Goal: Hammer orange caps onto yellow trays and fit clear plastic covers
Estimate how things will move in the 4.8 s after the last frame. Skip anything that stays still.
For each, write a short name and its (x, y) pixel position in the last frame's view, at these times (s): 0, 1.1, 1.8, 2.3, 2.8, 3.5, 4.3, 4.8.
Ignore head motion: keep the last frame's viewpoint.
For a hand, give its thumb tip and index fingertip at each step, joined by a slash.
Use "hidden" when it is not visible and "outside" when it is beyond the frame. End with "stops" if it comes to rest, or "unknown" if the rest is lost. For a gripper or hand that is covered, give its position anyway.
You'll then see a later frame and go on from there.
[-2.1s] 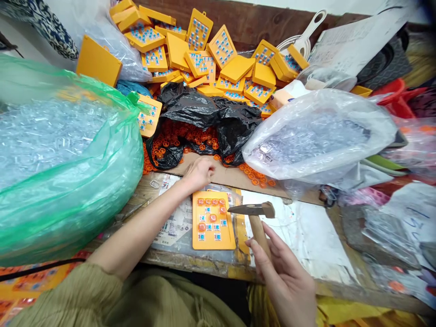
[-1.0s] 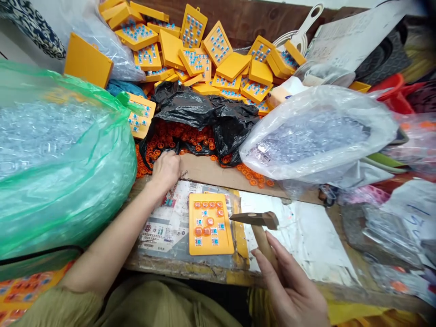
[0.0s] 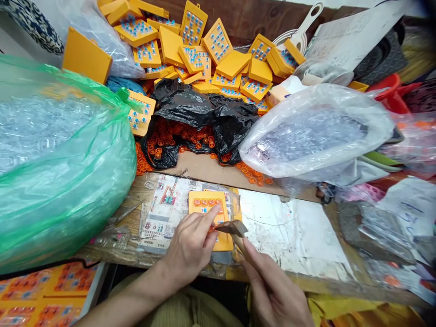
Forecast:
wooden-handled hammer: (240, 245) (261, 237) (232, 259) (266, 238) (267, 242) (227, 238) (242, 207) (239, 200)
left hand: (214, 227)/(224, 203) (201, 166)/(205, 166) (197, 243)/(200, 220) (113, 163)/(102, 115) unknown
right hand: (249, 265)/(247, 240) (255, 251)/(261, 230) (240, 278)/(233, 254) (257, 257)/(268, 232) (257, 257)/(268, 234) (231, 250)/(228, 227) (238, 208)/(236, 193) (264, 145)/(257, 146)

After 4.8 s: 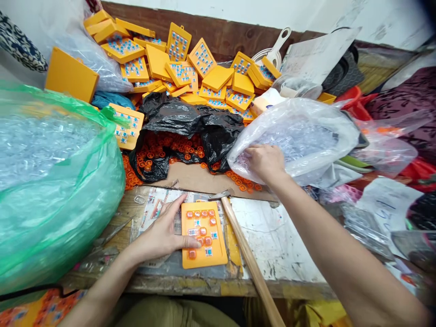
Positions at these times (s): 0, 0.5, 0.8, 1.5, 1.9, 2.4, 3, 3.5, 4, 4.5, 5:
yellow tray with orange caps: (203, 233) (206, 239) (206, 239) (203, 238) (198, 244) (201, 243) (203, 248) (212, 255) (214, 257) (199, 242) (200, 242)
clear plastic cover: hidden (222, 224) (224, 230) (225, 234) (230, 237) (226, 247) (218, 263) (215, 251) stops
left hand: (198, 239)/(186, 195) (197, 218)/(183, 197) (179, 219)/(169, 206) (198, 235)/(172, 201) (210, 240)/(201, 221) (215, 265)/(202, 245) (220, 271)/(207, 251) (226, 259)/(214, 241) (226, 254)/(215, 234) (207, 238)/(200, 218) (209, 240)/(198, 218)
right hand: (250, 154)/(244, 154) (222, 228)/(219, 219) (223, 230)/(225, 229) (222, 237)/(232, 237) (228, 239)/(232, 226) (214, 258)/(227, 235) (223, 265)/(237, 254) (271, 246)/(273, 230) (293, 231)/(294, 220) (329, 221)/(331, 208) (324, 184)/(328, 179)

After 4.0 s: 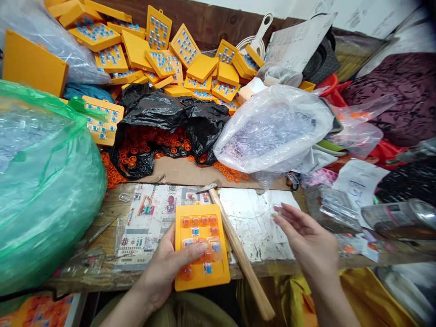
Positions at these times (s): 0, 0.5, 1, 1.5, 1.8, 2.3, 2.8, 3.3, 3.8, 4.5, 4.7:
yellow tray with orange caps: (201, 246) (186, 234) (189, 234) (189, 235) (191, 234) (201, 246) (204, 244) (201, 239) (195, 246) (192, 230) (189, 229)
clear plastic cover: hidden hidden hidden hidden (273, 180) (197, 233) (207, 238) (193, 222) stops
clear plastic cover: hidden hidden hidden hidden hidden hidden hidden hidden hidden (201, 242) (263, 211)
left hand: (210, 242)/(202, 224) (192, 229)/(187, 211) (195, 231)/(186, 211) (193, 232)/(185, 213) (193, 232)/(188, 210) (196, 235)/(198, 210) (205, 233)/(198, 218) (196, 221)/(195, 213) (185, 227)/(187, 216) (202, 269)/(189, 208) (199, 262)/(187, 210)
right hand: (275, 214)/(277, 205) (306, 202)/(308, 190) (304, 169)/(307, 164) (286, 176)/(292, 172) (286, 189)/(278, 183) (210, 234)/(199, 230) (208, 230)/(224, 220) (291, 213)/(289, 205) (279, 174)/(283, 168) (220, 245)/(209, 240) (277, 214)/(270, 203)

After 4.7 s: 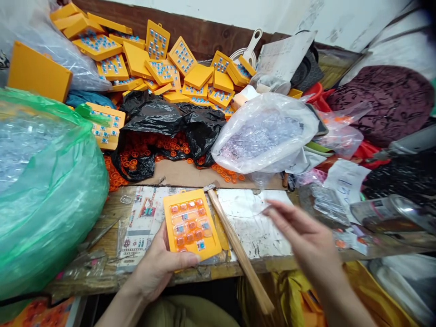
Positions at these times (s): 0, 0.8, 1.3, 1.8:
clear plastic cover: (260, 209) (299, 171) (318, 158) (317, 161)
left hand: (202, 256)/(188, 210) (200, 246)/(177, 213) (201, 245)/(181, 214) (200, 245)/(181, 214)
right hand: (272, 211)/(266, 201) (306, 158)/(305, 160) (319, 156)/(317, 156) (325, 151)/(322, 152)

